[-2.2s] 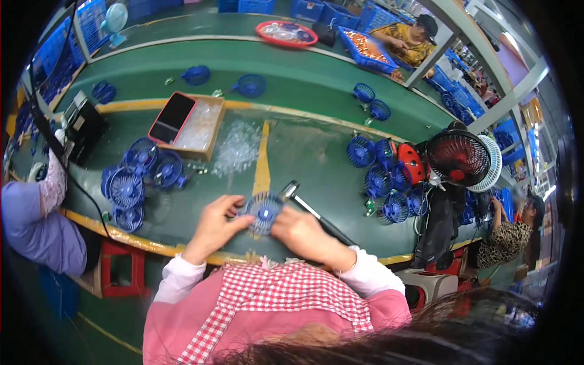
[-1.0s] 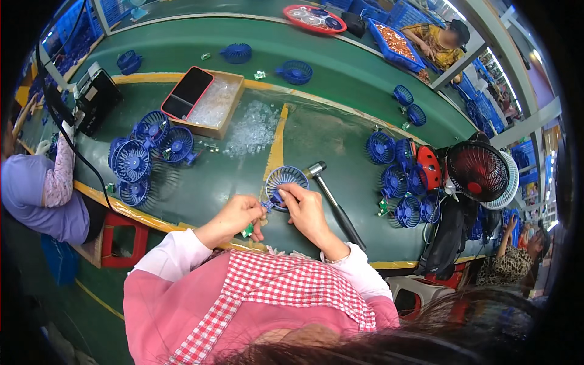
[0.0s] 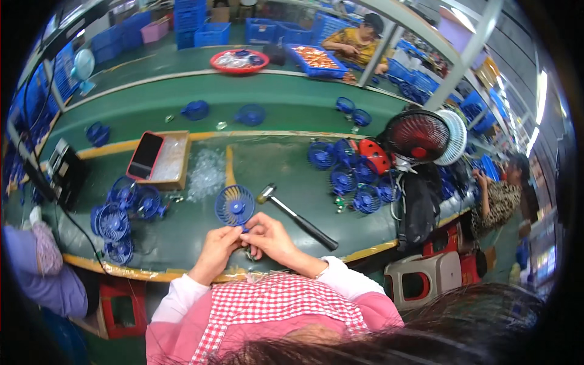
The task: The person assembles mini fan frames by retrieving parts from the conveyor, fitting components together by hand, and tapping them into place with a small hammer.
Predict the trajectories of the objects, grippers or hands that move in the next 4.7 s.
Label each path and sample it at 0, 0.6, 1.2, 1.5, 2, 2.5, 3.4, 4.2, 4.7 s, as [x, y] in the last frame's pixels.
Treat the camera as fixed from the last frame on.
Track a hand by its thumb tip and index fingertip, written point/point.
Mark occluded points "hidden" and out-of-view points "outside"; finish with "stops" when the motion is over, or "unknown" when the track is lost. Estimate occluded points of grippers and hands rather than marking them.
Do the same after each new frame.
blue mini fan frame with wired circuit board: [235, 206] [237, 246] [231, 239] [234, 244] [235, 254] [236, 247] [243, 253] [237, 256] [244, 240]
small hammer with black handle: [297, 217] [297, 217] [285, 210] [280, 227] stops
left hand: [235, 230]/[245, 235] [234, 236]/[226, 233] [247, 247]/[234, 230] [246, 245]/[236, 230] [235, 235]/[238, 234] [203, 208]/[201, 201] [238, 236]/[238, 229] [240, 239]/[242, 232] [219, 216]/[217, 214]
right hand: [242, 234]/[246, 230] [241, 232]/[248, 232] [279, 215]/[276, 199] [268, 231]/[263, 216] [250, 242]/[252, 236] [248, 238]/[248, 240] [245, 237]/[248, 237] stops

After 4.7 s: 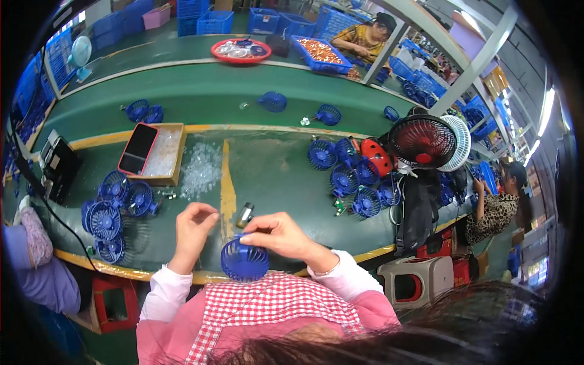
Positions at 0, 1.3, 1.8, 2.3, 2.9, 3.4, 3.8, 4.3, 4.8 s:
blue mini fan frame with wired circuit board: [245, 259] [334, 112] stops
blue mini fan frame with wired circuit board: [273, 101] [253, 165] [232, 244] [253, 215] [256, 210] [259, 212] [254, 212] [248, 215] [230, 219]
left hand: [215, 216]/[213, 214] [213, 222]/[204, 198] [221, 250]/[215, 248] [235, 237]/[233, 234] [245, 237]/[236, 222] [242, 234]/[237, 233] [245, 234]/[248, 236] [249, 227]/[254, 235] [242, 230]/[248, 241]
right hand: [244, 241]/[241, 239] [244, 174]/[246, 158] [246, 234]/[241, 220] [246, 230]/[248, 223] [250, 222]/[248, 217] [258, 212]/[254, 213] [255, 214]/[253, 214] [254, 232]/[251, 228] [250, 237]/[250, 232]

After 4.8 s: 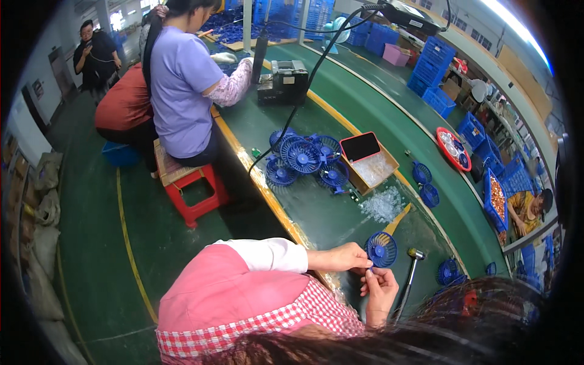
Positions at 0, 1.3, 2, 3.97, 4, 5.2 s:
blue mini fan frame with wired circuit board: [381, 249] [345, 267] [348, 269] [336, 283] [337, 283] [432, 265]
small hammer with black handle: [409, 284] [393, 280] [385, 284] [388, 290] stops
left hand: [371, 264]/[363, 274] [352, 277]/[355, 259] [357, 275]/[359, 261] [350, 266]/[356, 262] [350, 268]/[357, 264] [321, 239]/[330, 232]
right hand: [367, 273]/[370, 270] [387, 282]/[394, 281] [378, 285]/[390, 273] [353, 271]/[353, 272] [354, 272]/[354, 273] [413, 274]/[420, 268]

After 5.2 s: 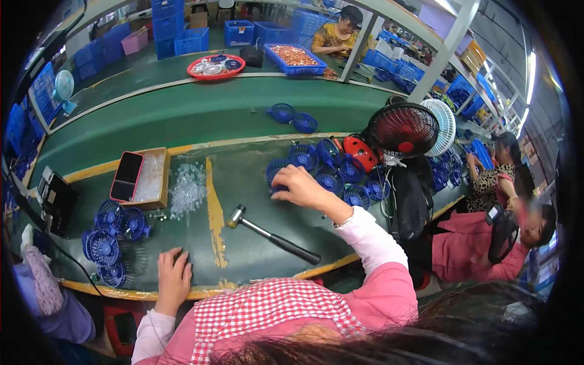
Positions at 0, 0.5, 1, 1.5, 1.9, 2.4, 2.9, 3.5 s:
pair of blue mini fan frames: [293, 118] [304, 115] [156, 200] [158, 242] stops
left hand: [187, 268]/[184, 257] [195, 271]/[190, 258] [188, 268]/[187, 257] [192, 280]/[197, 271] [203, 276]/[201, 269] [204, 283]/[202, 266] [208, 304]/[208, 277] [205, 288]/[210, 266]
right hand: [275, 196]/[275, 186] [305, 126]/[301, 119] [198, 205]/[181, 204] [188, 237]/[179, 234] [270, 173]/[267, 170] [254, 183]/[249, 180] [248, 178]/[243, 175] [401, 62]/[379, 5]

